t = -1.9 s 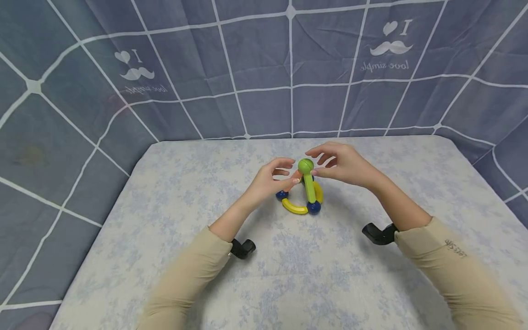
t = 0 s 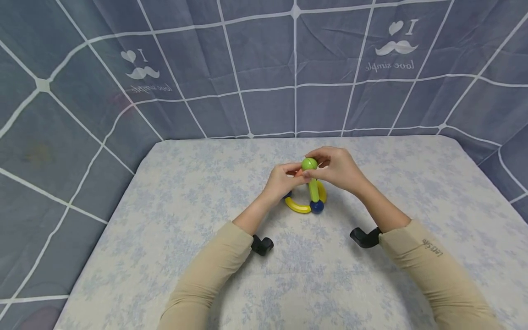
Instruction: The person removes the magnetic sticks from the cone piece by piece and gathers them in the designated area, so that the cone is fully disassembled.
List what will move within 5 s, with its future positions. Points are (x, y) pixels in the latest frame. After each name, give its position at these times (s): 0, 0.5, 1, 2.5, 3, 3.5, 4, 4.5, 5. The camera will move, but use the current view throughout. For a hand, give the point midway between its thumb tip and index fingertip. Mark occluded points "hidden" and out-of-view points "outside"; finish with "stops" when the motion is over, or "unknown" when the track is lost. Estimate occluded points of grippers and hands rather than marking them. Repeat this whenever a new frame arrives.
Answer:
green magnetic ball: (309, 164) (309, 165) (310, 165) (311, 162) (313, 161) (319, 156) (336, 153) (354, 157) (360, 160)
right hand: (302, 167) (303, 165) (304, 166) (307, 160) (309, 161) (316, 154) (333, 151) (351, 155) (357, 158)

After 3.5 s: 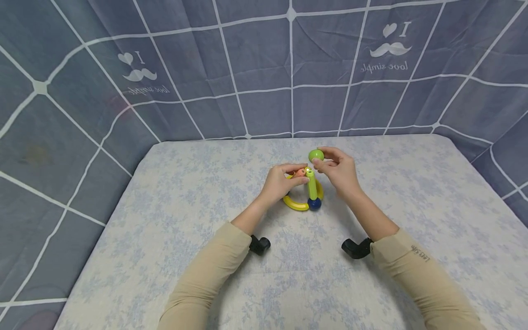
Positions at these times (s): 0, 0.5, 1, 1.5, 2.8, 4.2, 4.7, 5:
green magnetic ball: (316, 156) (333, 153) (350, 157) (356, 160) stops
left hand: (306, 172) (306, 172) (305, 172) (306, 173) (305, 173) (287, 184) stops
right hand: (313, 154) (329, 151) (347, 154) (353, 157) (356, 157) (313, 187) (309, 191) (309, 192)

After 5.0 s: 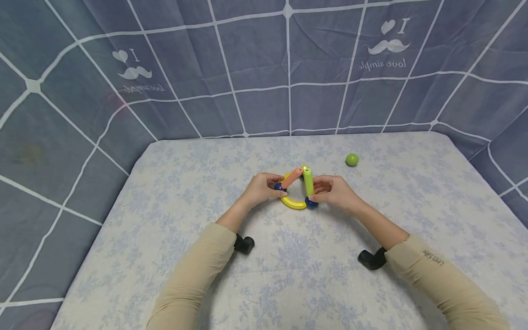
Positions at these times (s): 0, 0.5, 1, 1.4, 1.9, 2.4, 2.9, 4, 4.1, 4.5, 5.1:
green magnetic stick: (309, 182) (311, 182) (315, 181) (316, 179) (316, 178) (320, 171) (330, 163) (368, 152) (369, 152) (361, 157) (358, 159)
right hand: (306, 191) (307, 192) (309, 190) (309, 189) (310, 187) (314, 182) (325, 173) (362, 159) (364, 159) (362, 161) (361, 163)

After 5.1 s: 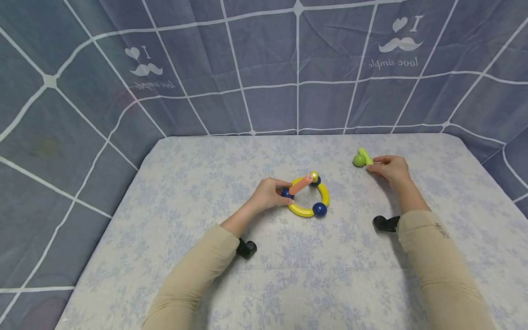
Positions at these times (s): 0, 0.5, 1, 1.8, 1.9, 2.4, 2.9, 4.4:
straight yellow magnetic stick: (314, 177) (314, 177) (314, 177) (314, 177) (314, 177) (315, 177) (315, 176) (323, 162)
right hand: (369, 163) (375, 161) (367, 158) (324, 174) (321, 175) (313, 178) (311, 179) (317, 167)

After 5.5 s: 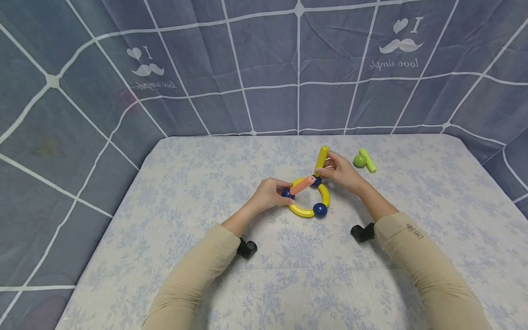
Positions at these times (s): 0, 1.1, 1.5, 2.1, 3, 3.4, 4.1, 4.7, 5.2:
straight yellow magnetic stick: (321, 160) (323, 158) (325, 155) (326, 154) (352, 146) (371, 147) (386, 152) (380, 157) (381, 156)
right hand: (315, 164) (317, 161) (318, 161) (323, 159) (350, 152) (369, 151) (383, 155) (382, 159) (382, 159)

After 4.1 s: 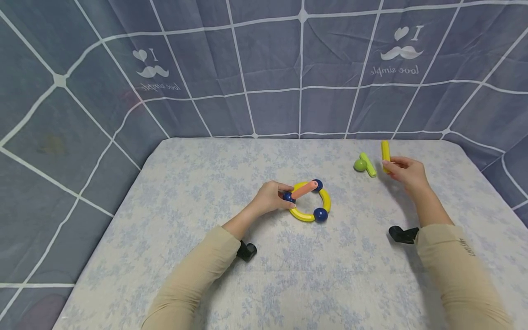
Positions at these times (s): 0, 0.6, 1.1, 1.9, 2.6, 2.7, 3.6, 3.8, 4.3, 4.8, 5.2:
straight yellow magnetic stick: (386, 157) (381, 161) (381, 160) (377, 162) stops
right hand: (383, 159) (382, 163) (382, 163) (378, 165) (380, 165) (381, 165) (352, 165) (340, 170) (320, 181) (301, 190) (298, 192)

